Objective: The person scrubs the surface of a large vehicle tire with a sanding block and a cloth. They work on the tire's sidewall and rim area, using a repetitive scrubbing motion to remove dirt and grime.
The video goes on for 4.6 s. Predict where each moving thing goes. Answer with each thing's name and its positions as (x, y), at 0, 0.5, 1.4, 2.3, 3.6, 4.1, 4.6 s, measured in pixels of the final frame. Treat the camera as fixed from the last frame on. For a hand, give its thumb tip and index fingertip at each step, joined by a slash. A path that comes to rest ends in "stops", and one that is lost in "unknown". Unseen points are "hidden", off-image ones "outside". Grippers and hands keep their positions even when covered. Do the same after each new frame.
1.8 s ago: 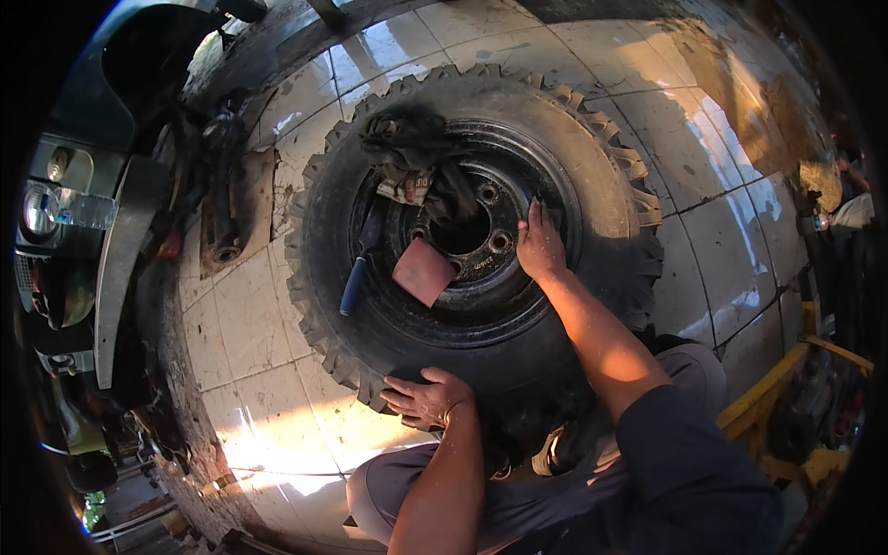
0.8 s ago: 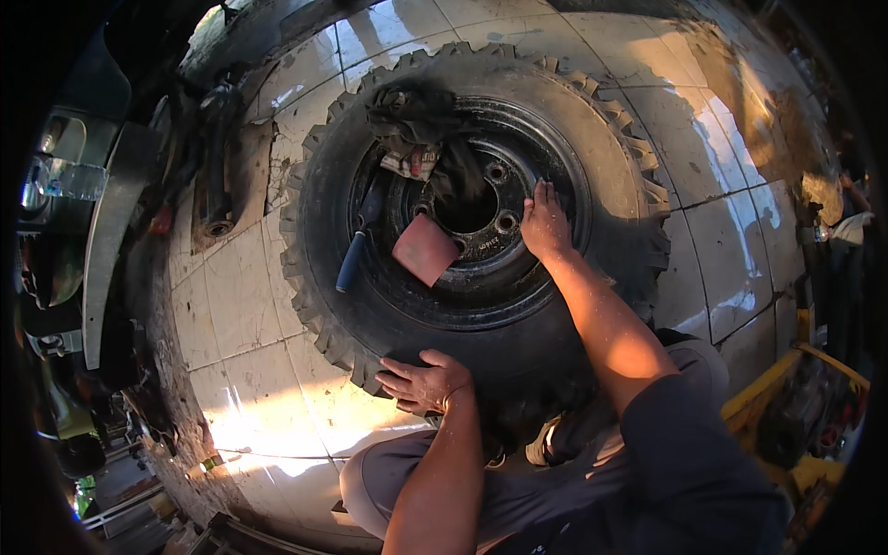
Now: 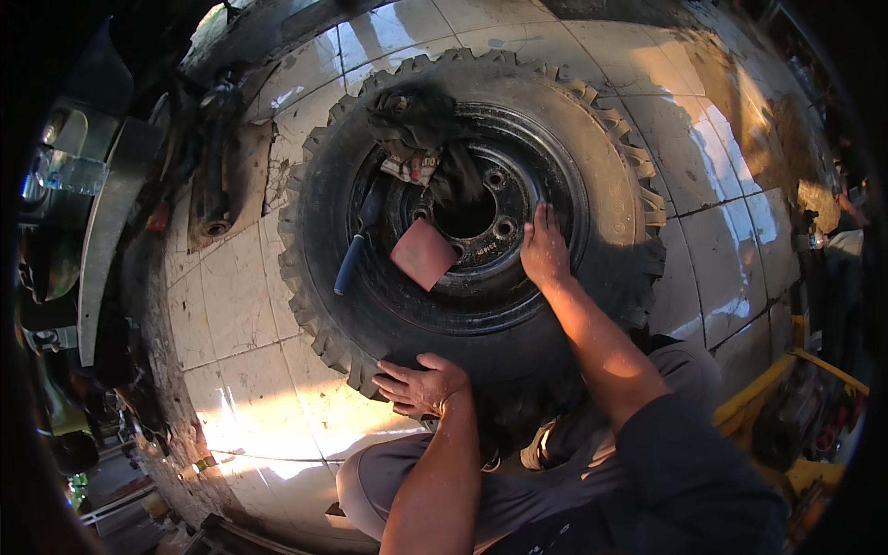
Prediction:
grey sanding pad: (547, 218) (550, 214) (546, 211) (545, 194) (530, 224) (543, 224) (548, 217)
right hand: (528, 224)/(542, 201) (531, 214)/(546, 194) (527, 216)/(542, 197) (527, 199)/(543, 182) (503, 235)/(518, 208) (523, 227)/(539, 208) (528, 237)/(535, 209)

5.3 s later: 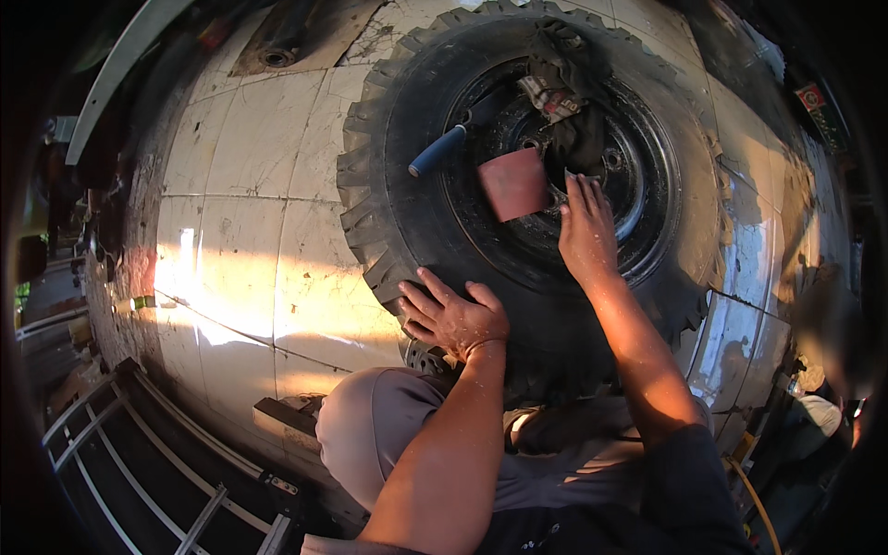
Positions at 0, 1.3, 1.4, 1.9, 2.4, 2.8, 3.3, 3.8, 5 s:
grey sanding pad: (584, 187) (667, 218) (649, 215) (521, 204) (497, 174) (505, 186) (492, 158) (493, 174) (495, 167)
right hand: (558, 211)/(570, 178) (678, 234)/(677, 206) (697, 216)/(694, 197) (537, 231)/(522, 207) (497, 217)/(491, 189) (504, 227)/(499, 203) (493, 182)/(491, 161) stops

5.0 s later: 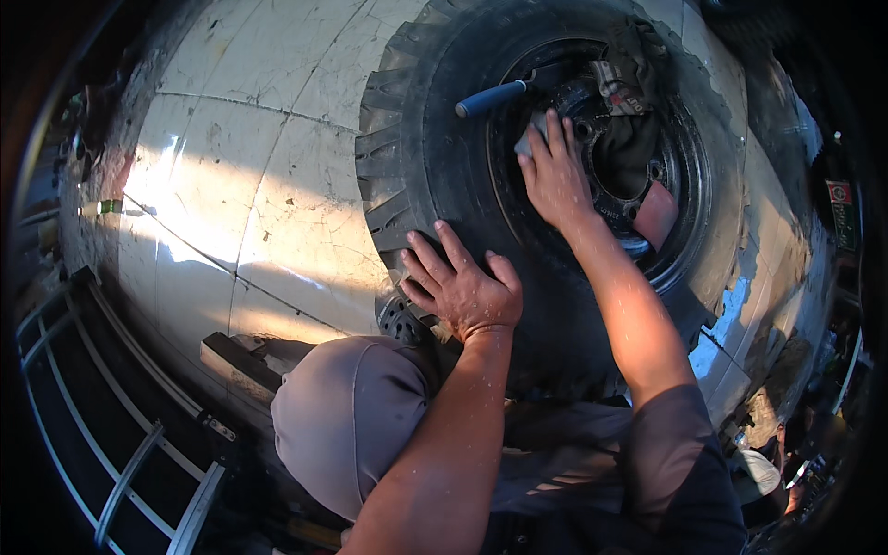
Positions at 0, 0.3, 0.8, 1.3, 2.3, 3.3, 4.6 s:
grey sanding pad: (536, 139) (578, 242) (551, 218) (531, 153) (543, 206) (529, 178) (527, 154)
right hand: (525, 156)/(534, 124) (586, 266)/(572, 235) (558, 241)/(547, 207) (533, 179)/(523, 145) (556, 231)/(539, 199) (530, 194)/(532, 155) (522, 174)/(522, 136)

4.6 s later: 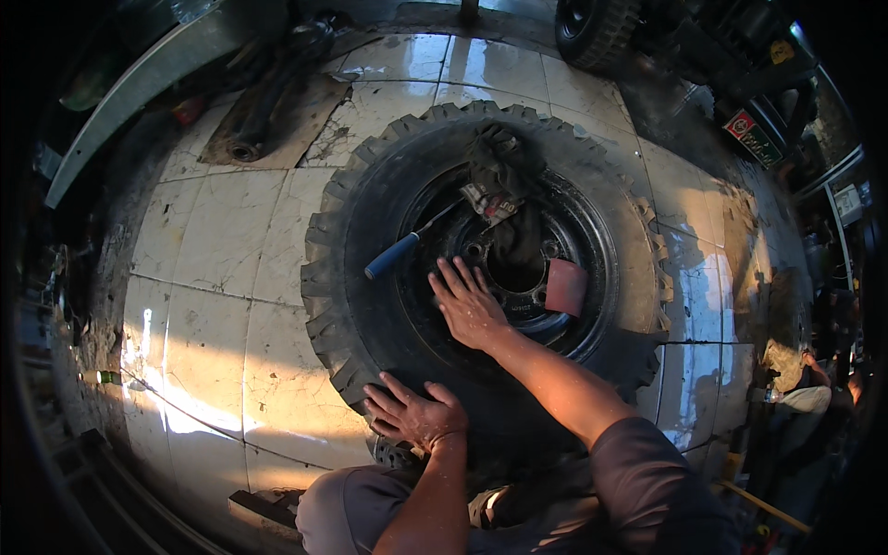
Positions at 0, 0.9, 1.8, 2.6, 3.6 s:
grey sanding pad: (443, 287) (460, 317) (458, 322) (448, 295) (522, 342)
right hand: (444, 305)/(434, 274) (462, 318)/(459, 286) (472, 345)/(457, 322) (456, 319)/(447, 298) (539, 357)/(515, 349)

